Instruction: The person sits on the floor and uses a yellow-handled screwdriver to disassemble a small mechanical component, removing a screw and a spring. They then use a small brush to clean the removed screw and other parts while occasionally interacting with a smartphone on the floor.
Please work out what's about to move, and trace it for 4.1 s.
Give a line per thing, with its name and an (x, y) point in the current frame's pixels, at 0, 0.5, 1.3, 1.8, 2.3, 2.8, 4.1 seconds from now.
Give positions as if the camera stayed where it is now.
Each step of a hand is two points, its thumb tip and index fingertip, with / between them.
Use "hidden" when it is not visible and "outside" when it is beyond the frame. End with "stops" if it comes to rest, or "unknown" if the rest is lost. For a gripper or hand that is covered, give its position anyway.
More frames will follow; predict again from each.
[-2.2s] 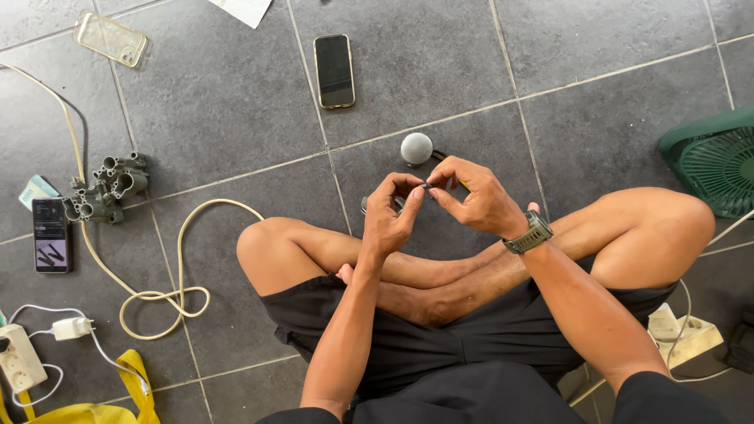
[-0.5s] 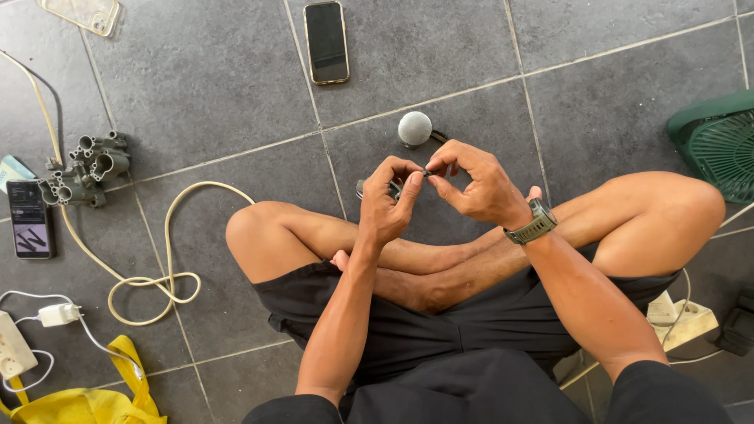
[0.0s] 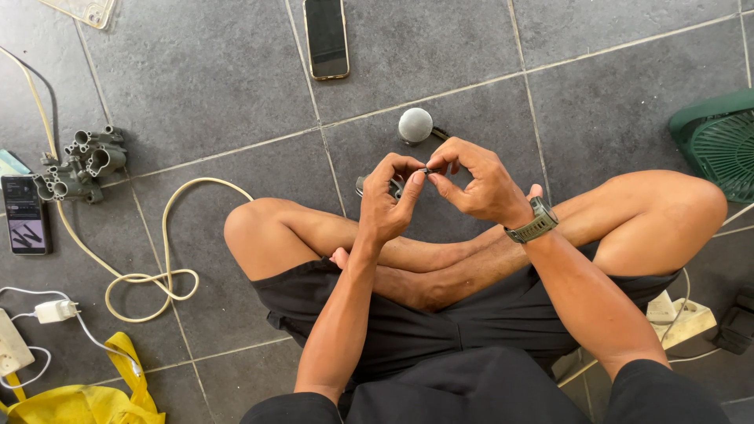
small metal screw-like part: (426, 171) (427, 170) (426, 171) (427, 170) (431, 159) (432, 153) (432, 150)
left hand: (424, 171)/(423, 168) (421, 169)/(423, 167) (423, 170)/(423, 170) (422, 171)/(423, 167) (368, 82)/(337, 46) (321, 102)/(310, 88) (376, 115)/(387, 130)
right hand: (430, 175)/(430, 166) (430, 176)/(430, 165) (430, 176)/(429, 167) (430, 175)/(429, 166) (437, 166)/(438, 159) (438, 159)/(439, 152) (437, 155)/(436, 146)

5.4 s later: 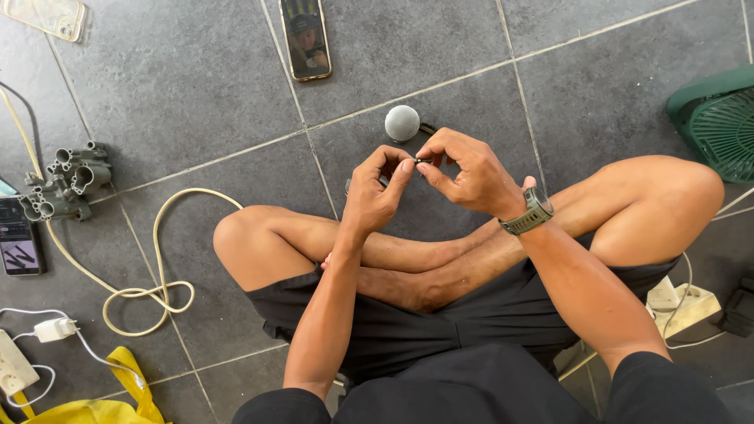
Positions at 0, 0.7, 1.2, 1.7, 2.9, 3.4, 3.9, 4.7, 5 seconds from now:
small metal screw-like part: (421, 160) (416, 159) (418, 152) (420, 149) (420, 146) stops
left hand: (409, 160)/(412, 164) (413, 162)/(413, 158) (327, 55)/(284, 28) (340, 68)/(294, 27) (349, 75)/(311, 35) (342, 87)/(289, 40) (339, 86)/(299, 54) (341, 94)/(294, 55) (339, 85)/(304, 50)
right hand: (419, 164)/(419, 159) (418, 164)/(418, 159) (423, 157)/(423, 153) (425, 152)/(426, 149) (426, 150)/(427, 147) (430, 146)/(430, 145) stops

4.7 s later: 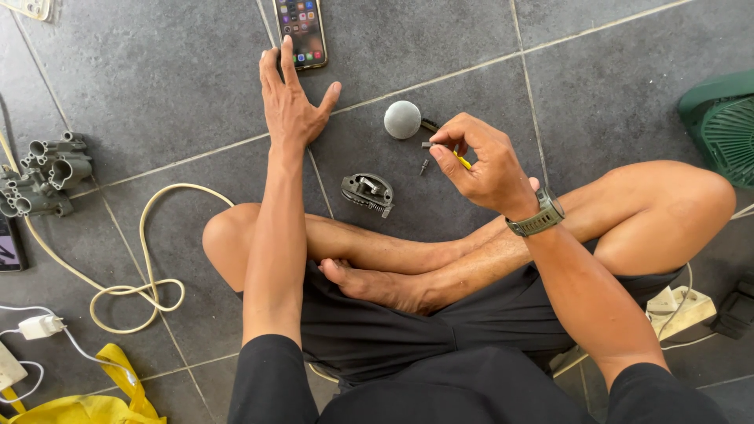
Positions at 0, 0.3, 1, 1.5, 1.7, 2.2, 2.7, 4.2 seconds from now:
left hand: (337, 83)/(287, 40) (335, 74)/(298, 34) (338, 56)/(294, 13) (343, 61)/(299, 16) (343, 66)/(258, 17) (413, 146)/(415, 159) (414, 152)/(415, 162) (340, 43)/(313, 16)
right hand: (436, 147)/(436, 147) (435, 148)/(435, 147) (434, 146)/(435, 146) (438, 146)/(437, 146) (442, 143)/(441, 143) (423, 158)/(422, 154) (422, 156)/(421, 154) (434, 155)/(436, 152)

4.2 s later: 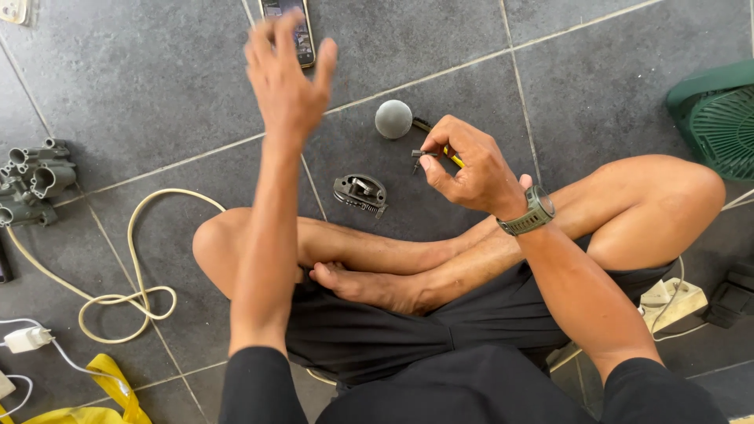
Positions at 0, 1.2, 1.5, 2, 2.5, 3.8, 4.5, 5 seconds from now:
left hand: (329, 44)/(300, 17) (327, 98)/(298, 52) (328, 100)/(288, 61) (330, 101)/(295, 60) (331, 100)/(294, 60) (322, 62)/(276, 21) (412, 148)/(410, 172) (405, 146)/(405, 169)
right hand: (427, 156)/(429, 153) (429, 149)/(430, 145) (432, 148)/(434, 147) (429, 150)/(432, 146) (430, 149)/(431, 147) (429, 145)/(431, 144) (412, 160)/(416, 157) (410, 159)/(413, 157)

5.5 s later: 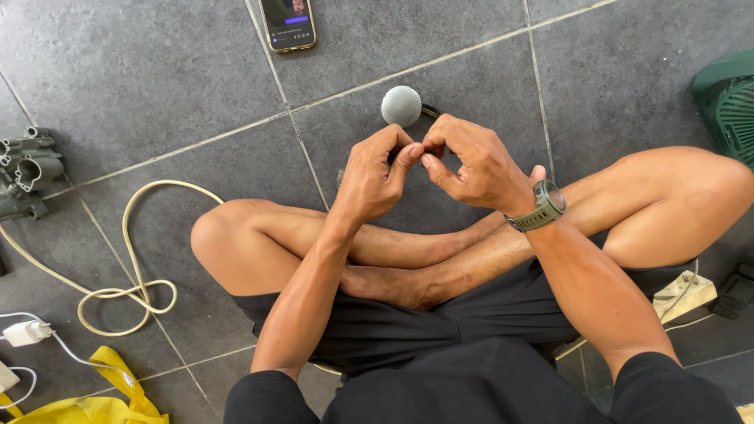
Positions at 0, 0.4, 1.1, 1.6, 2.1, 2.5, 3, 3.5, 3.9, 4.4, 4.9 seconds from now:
small metal screw-like part: (422, 149) (424, 150) (427, 146) (428, 143) (430, 142) (429, 149) (423, 163) (425, 159) (416, 152) (412, 145) (397, 133)
small yellow-handled brush: (431, 112) (431, 112) (431, 112) (431, 112) (431, 112) (431, 112) (431, 112) (431, 112) (452, 135) (457, 120) (449, 126)
left hand: (419, 141)/(414, 158) (419, 139)/(415, 160) (298, 57)/(267, 38) (325, 74)/(288, 47) (327, 72)/(262, 35) (406, 137)/(408, 129) (417, 157)/(422, 169) (413, 155)/(415, 164) (403, 158)/(406, 148) (409, 157)/(401, 133) (394, 146)/(393, 133)
right hand: (424, 154)/(425, 153) (424, 152)/(425, 152) (433, 148)/(436, 146) (435, 145)/(439, 144) (439, 146)/(441, 144) (435, 151)/(434, 149) (429, 167)/(432, 165) (432, 158)/(432, 148) (451, 144)/(459, 128) (464, 130)/(458, 117) (449, 129)/(447, 132)

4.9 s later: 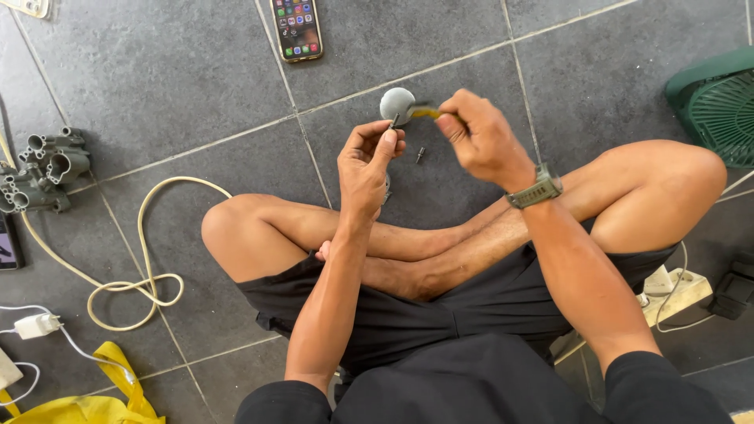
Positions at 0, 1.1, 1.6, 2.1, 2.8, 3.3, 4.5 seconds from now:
small yellow-handled brush: (441, 114) (442, 121) (440, 121) (449, 117) (438, 126) (455, 114) (456, 112)
right hand: (440, 116)/(439, 121) (431, 118)/(430, 127) (419, 126)/(420, 127) (427, 122)/(430, 119) (418, 131)/(420, 128) (443, 118)/(443, 116) (440, 115)/(447, 111)

